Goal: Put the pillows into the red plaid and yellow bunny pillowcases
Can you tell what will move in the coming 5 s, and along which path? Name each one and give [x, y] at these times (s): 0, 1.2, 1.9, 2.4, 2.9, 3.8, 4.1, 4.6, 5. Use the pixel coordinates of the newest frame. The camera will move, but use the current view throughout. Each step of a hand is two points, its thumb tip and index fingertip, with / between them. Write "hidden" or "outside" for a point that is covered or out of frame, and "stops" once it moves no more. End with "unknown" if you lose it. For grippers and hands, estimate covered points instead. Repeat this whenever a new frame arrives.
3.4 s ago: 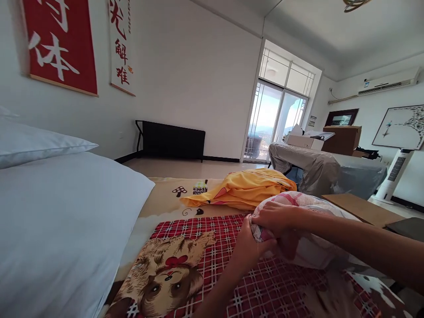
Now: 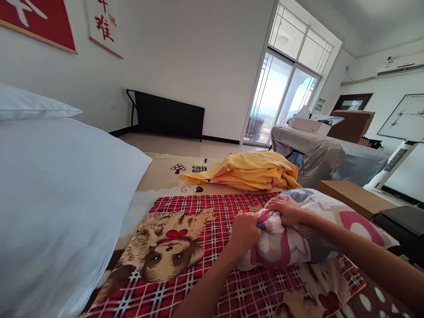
pink and blue patterned pillow: [315, 230] [332, 222] [350, 197] [341, 208] [341, 207] [328, 207] [324, 207] [327, 209] [328, 203]
red plaid puppy pillowcase: [222, 254] [222, 254] [222, 254] [222, 254] [232, 246] [223, 250] [224, 250] [233, 245] [231, 244]
left hand: [254, 229]/[256, 228] [273, 236]/[275, 230] [265, 236]/[265, 241] [264, 237]/[263, 238] [280, 219]/[276, 211] [260, 224]/[261, 227] [258, 225]/[258, 224] [268, 207]/[265, 211] [266, 201]/[263, 207]
right hand: [278, 217]/[265, 214] [283, 234]/[274, 227] [312, 184]/[307, 184] [305, 200]/[300, 201] [307, 195]/[306, 198] [297, 199]/[298, 202] [292, 202]/[291, 204] [292, 206]/[286, 205] [286, 204]/[278, 205]

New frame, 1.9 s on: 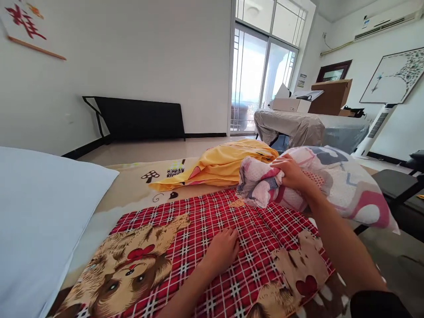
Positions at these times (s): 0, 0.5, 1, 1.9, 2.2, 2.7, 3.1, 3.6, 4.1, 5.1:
pink and blue patterned pillow: [317, 181] [313, 192] [313, 190] [300, 193] [296, 193] [300, 194] [301, 188] [303, 189] [305, 191] [311, 202]
red plaid puppy pillowcase: [205, 252] [205, 252] [205, 254] [200, 261] [201, 262] [203, 259] [202, 257] [204, 252] [203, 249] [208, 251]
left hand: [238, 235]/[239, 240] [239, 235]/[239, 236] [258, 212]/[255, 204] [237, 221]/[238, 224] [234, 223]/[233, 223] [238, 205]/[234, 210] [235, 199]/[232, 206] [236, 192]/[234, 201] [253, 196]/[252, 205] [252, 184]/[254, 192]
right hand: [280, 173]/[274, 173] [278, 189]/[274, 190] [279, 183]/[279, 186] [269, 189]/[272, 192] [266, 194]/[266, 195] [267, 197]/[261, 197] [261, 196]/[255, 198] [263, 202]/[257, 204] [257, 204]/[252, 206] [240, 204]/[243, 202]

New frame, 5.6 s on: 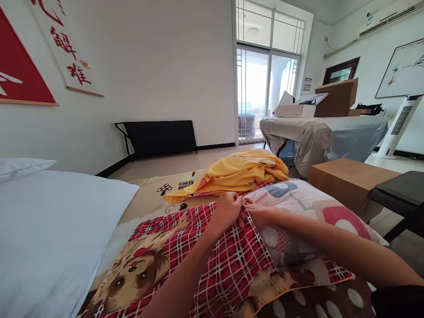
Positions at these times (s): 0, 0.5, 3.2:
pink and blue patterned pillow: [300, 220] [289, 226] [295, 239]
red plaid puppy pillowcase: [212, 261] [212, 258] [196, 262]
left hand: [241, 199]/[244, 208] [242, 210]/[244, 218] [271, 253]/[267, 243]

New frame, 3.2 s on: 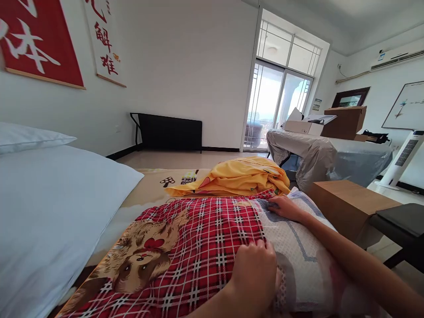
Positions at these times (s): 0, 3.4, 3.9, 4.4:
pink and blue patterned pillow: [291, 247] [152, 277] [169, 248] [167, 242]
red plaid puppy pillowcase: [195, 252] [152, 207] [162, 202] [164, 201]
left hand: [269, 254]/[265, 245] [102, 257]/[95, 269] [137, 235]/[148, 229] [120, 229]/[131, 226]
right hand: [268, 209]/[268, 208] [199, 244]/[195, 224] [127, 310]/[116, 299] [139, 284]/[132, 276]

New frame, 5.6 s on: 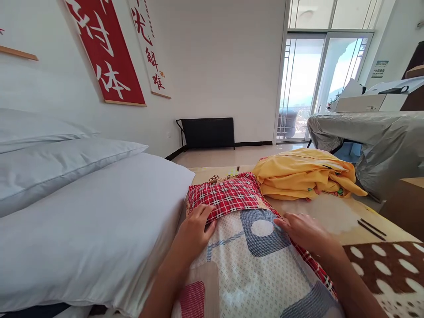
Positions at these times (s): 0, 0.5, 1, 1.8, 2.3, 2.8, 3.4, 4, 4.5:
pink and blue patterned pillow: [242, 252] [232, 248] [237, 252] [242, 245] [246, 239] [246, 239] [247, 238] [246, 248] [236, 244]
red plaid puppy pillowcase: [225, 196] [221, 196] [226, 201] [229, 201] [233, 192] [234, 191] [234, 192] [226, 200] [222, 198]
left hand: [214, 220]/[218, 211] [215, 214]/[219, 212] [229, 226]/[234, 227] [210, 223]/[219, 217] [208, 216]/[214, 215] [220, 227]/[225, 226] [225, 228]/[232, 222] [212, 228]/[216, 227] [218, 219]/[225, 216]
right hand: [275, 219]/[283, 229] [253, 295]/[239, 226] [256, 252]/[245, 226] [221, 294]/[213, 269] [256, 250]/[249, 234] [256, 235]/[245, 227] [253, 235]/[244, 228] [268, 246]/[260, 232] [246, 298]/[243, 242]

